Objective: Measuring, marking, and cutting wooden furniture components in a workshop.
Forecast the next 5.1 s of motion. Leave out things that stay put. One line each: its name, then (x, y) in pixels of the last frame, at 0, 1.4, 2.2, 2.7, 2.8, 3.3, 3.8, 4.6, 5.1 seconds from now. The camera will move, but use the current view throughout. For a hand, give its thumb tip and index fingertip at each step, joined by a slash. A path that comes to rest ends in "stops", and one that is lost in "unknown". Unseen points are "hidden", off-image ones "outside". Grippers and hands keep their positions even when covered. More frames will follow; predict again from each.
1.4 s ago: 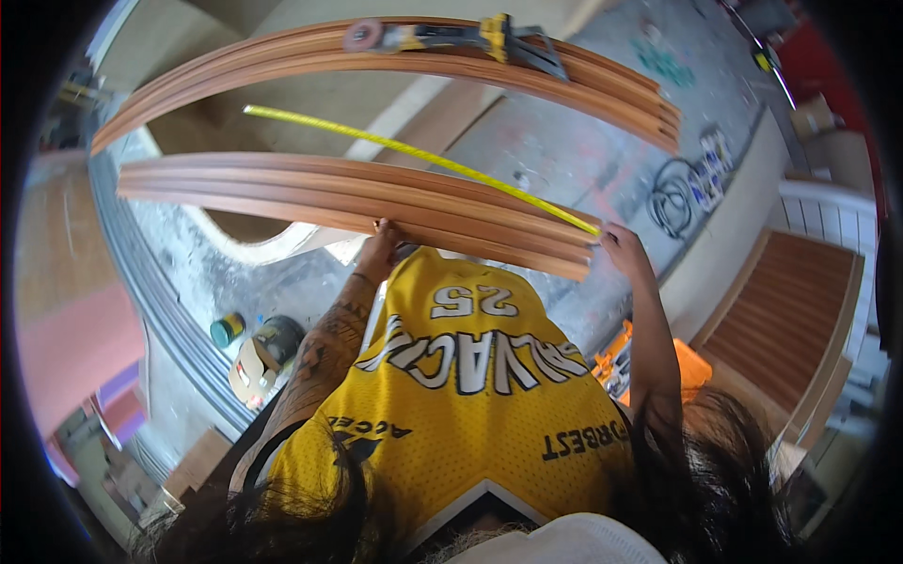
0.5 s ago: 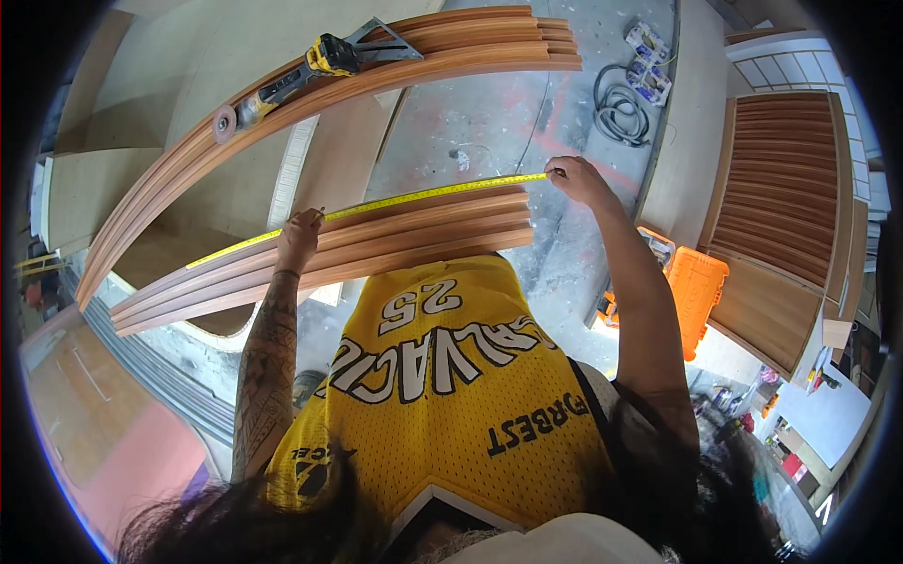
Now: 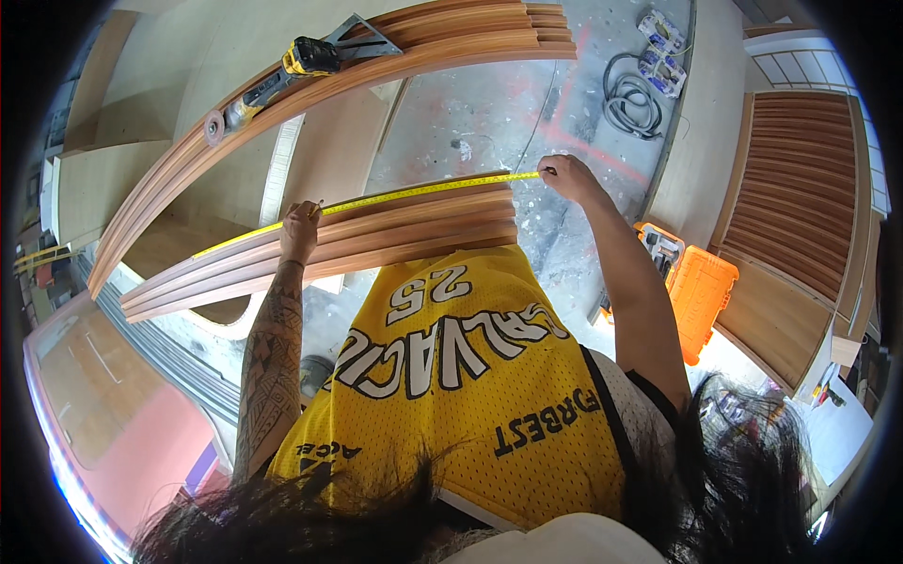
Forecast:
yellow tape measure: (546, 172) (519, 171) (518, 171) (516, 170) (517, 170) (517, 170) (529, 175) (597, 161) (588, 177)
orange pencil: (317, 204) (305, 209) (304, 207) (303, 208) (304, 208) (304, 210) (241, 246) (196, 270) (188, 270)
left hand: (320, 208)/(315, 205) (305, 210)/(302, 212) (304, 209)/(300, 211) (304, 208)/(300, 210) (304, 209)/(301, 210) (305, 213)/(302, 210) (245, 239)/(244, 240) (192, 263)/(194, 263) (188, 259)/(193, 263)
right hand: (542, 169)/(542, 167) (517, 169)/(513, 167) (517, 168)/(512, 166) (518, 168)/(510, 164) (519, 168)/(510, 165) (517, 167)/(515, 165) (542, 167)/(539, 163) (590, 161)/(586, 158) (577, 184)/(574, 181)

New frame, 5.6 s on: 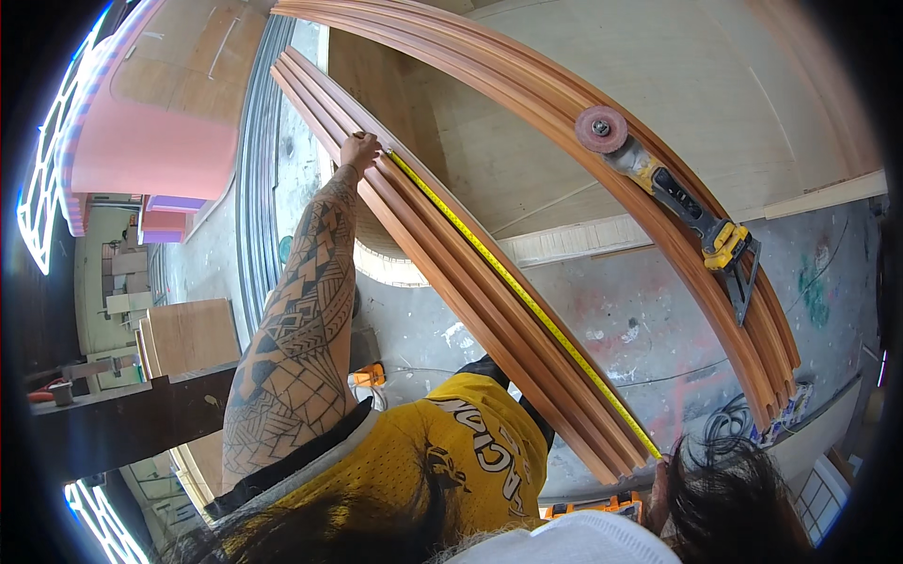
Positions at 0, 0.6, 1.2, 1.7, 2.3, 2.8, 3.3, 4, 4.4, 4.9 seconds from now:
yellow tape measure: (662, 460) (663, 458) (663, 460) (657, 454) (641, 468) (591, 460) (590, 462) (498, 292) (488, 266) (525, 311)
orange pencil: (361, 137) (370, 132) (369, 132) (373, 131) (375, 233) (420, 220) (502, 306) (405, 194) (376, 150) (399, 151)
fluted wooden panel: (423, 226) (423, 226) (423, 226) (423, 226) (423, 226) (439, 221) (508, 274) (423, 221) stops
left hand: (375, 128)/(377, 133) (377, 123)/(381, 127) (380, 128)/(381, 135) (385, 129)/(385, 133) (376, 231)/(386, 228) (435, 217)/(435, 233) (511, 308)/(513, 313) (421, 197)/(426, 205) (384, 145)/(390, 156) (405, 152)/(409, 159)
right hand: (651, 457)/(652, 453) (649, 455)/(651, 452) (650, 456)/(651, 453) (654, 458)/(655, 455) (637, 466)/(638, 464) (589, 444)/(586, 443) (591, 443)/(587, 441) (501, 287)/(507, 291) (499, 259)/(505, 264) (537, 301)/(545, 304)

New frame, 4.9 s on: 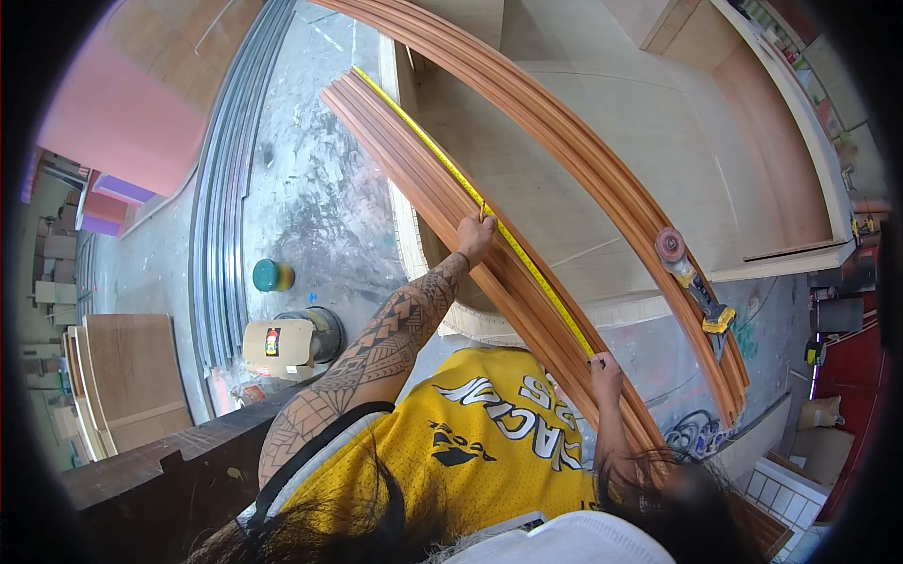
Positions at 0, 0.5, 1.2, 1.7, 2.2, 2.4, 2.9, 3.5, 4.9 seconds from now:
yellow tape measure: (595, 361) (608, 345) (612, 343) (615, 344) (608, 347) (608, 347) (607, 346) (607, 346) (590, 354)
orange pencil: (483, 210) (466, 225) (511, 231) (519, 241) (540, 262) (542, 265) (545, 267) (545, 268) (475, 281)
left hand: (491, 213)/(490, 220) (460, 206)/(477, 220) (523, 235)/(525, 236) (527, 245)/(527, 241) (547, 269)/(550, 265) (547, 272)/(551, 268) (548, 273)/(550, 269) (549, 274)/(550, 271) (479, 278)/(483, 277)
right hand: (595, 353)/(596, 355) (606, 339)/(609, 341) (605, 339)/(607, 340) (606, 343)/(609, 343) (605, 343)/(608, 343) (604, 343)/(608, 342) (605, 343)/(608, 342) (604, 343)/(607, 343) (573, 351)/(583, 344)

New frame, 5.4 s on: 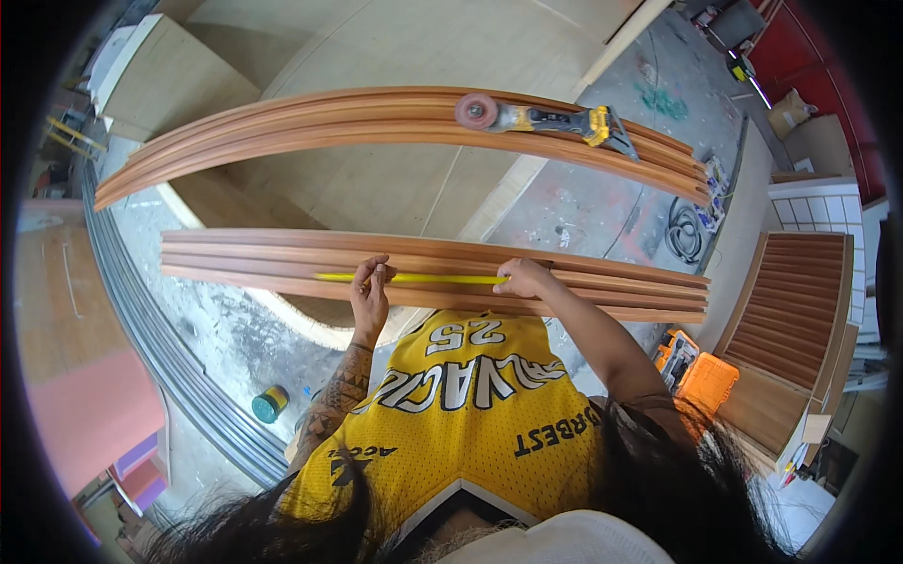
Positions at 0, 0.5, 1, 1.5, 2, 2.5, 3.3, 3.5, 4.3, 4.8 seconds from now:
yellow tape measure: (505, 281) (615, 221) (650, 152) (638, 154) stops
orange pencil: (380, 268) (412, 227) (392, 278) (377, 322) (409, 260) (443, 198) hidden hidden hidden hidden
yellow and black angle grinder: (536, 120) (536, 120) (536, 120) (536, 120) (481, 194) (487, 183) (499, 164) (469, 123) (443, 106) (434, 105)
gray metal speed square: (619, 137) (619, 137) (619, 137) (570, 114) (500, 120) (531, 120) (656, 164) (646, 179) (633, 200) (620, 225)
left hand: (379, 262)/(386, 255) (416, 228)/(422, 224) (403, 296)/(405, 289) (386, 315)/(387, 309) (498, 217)/(488, 186) (486, 196)/(459, 177) (455, 137)/(455, 139) (426, 98)/(428, 108) (414, 87)/(405, 126) (409, 83)/(408, 114)
right hand: (494, 289)/(499, 275) (595, 215)/(601, 217) (605, 131)/(621, 130) (608, 111)/(613, 110) (542, 131)/(549, 127) (535, 142)/(540, 141) (651, 194)/(644, 189) (647, 208)/(640, 202) (642, 233)/(634, 230) (632, 255)/(626, 254)

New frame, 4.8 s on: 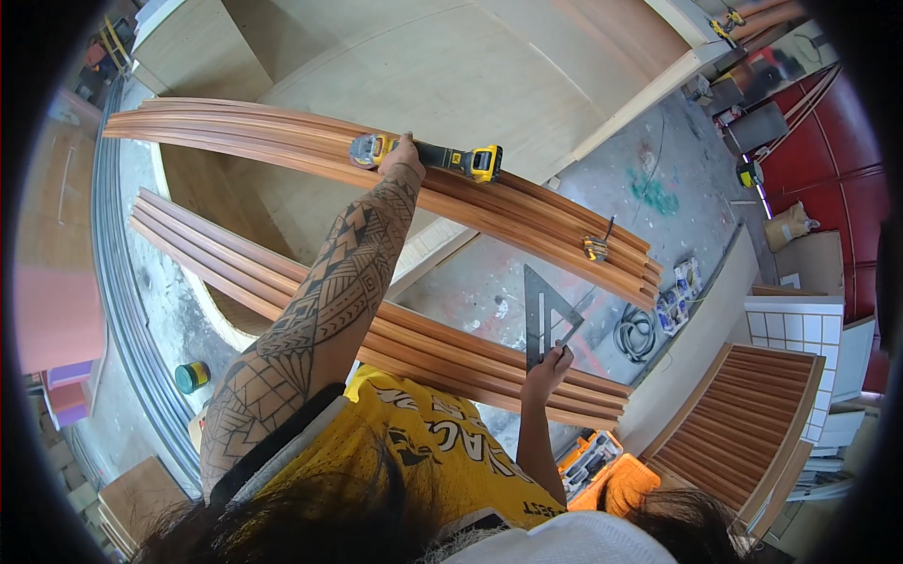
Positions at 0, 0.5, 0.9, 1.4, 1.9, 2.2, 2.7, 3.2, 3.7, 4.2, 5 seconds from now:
orange pencil: hidden hidden hidden hidden hidden hidden (296, 314) (314, 288) (328, 281) (316, 280) (309, 325)
gray metal speed square: (546, 314) (556, 327) (535, 317) (490, 310) (370, 306) (356, 302) stops
left hand: (412, 128)/(404, 156) (418, 131)/(416, 143) (423, 126)/(420, 138) (383, 211)/(383, 210) (302, 401)/(312, 405) (277, 373)/(284, 374) (295, 313)/(298, 305) (315, 290)/(315, 283) (325, 288)/(327, 278) (315, 288)/(316, 278) (302, 338)/(310, 326)
right hand: (561, 346)/(557, 343) (568, 357)/(567, 352) (552, 344)/(551, 340) (516, 321)/(515, 315) (393, 283)/(392, 278) (374, 276)/(375, 271) stops

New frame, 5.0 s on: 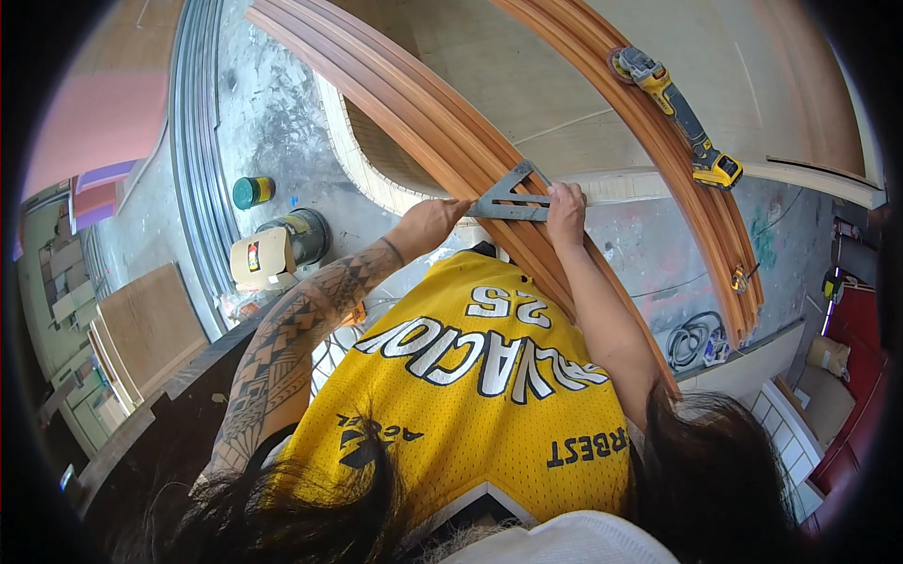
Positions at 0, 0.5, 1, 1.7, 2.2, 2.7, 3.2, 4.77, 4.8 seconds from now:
orange pencil: (464, 202) (506, 158) (436, 223) (463, 169) (498, 147) (472, 173) (486, 146) hidden hidden
gray metal speed square: (514, 197) (518, 195) (513, 199) (506, 186) (510, 184) (506, 184) (501, 184) (694, 184) (694, 183)
left hand: (452, 212)/(463, 201) (496, 170)/(502, 154) (432, 224)/(440, 220) (453, 179)/(457, 168) (488, 154)/(494, 142) (457, 182)/(470, 170) (472, 157)/(484, 142) (410, 270)/(410, 274) (409, 268)/(409, 273)
right hand: (552, 186)/(552, 181) (551, 188)/(551, 181) (551, 188)/(551, 182) (542, 175)/(543, 165) (541, 173)/(542, 165) (540, 172)/(541, 165) (538, 175)/(537, 169) (702, 206)/(701, 211) (703, 206)/(703, 211)

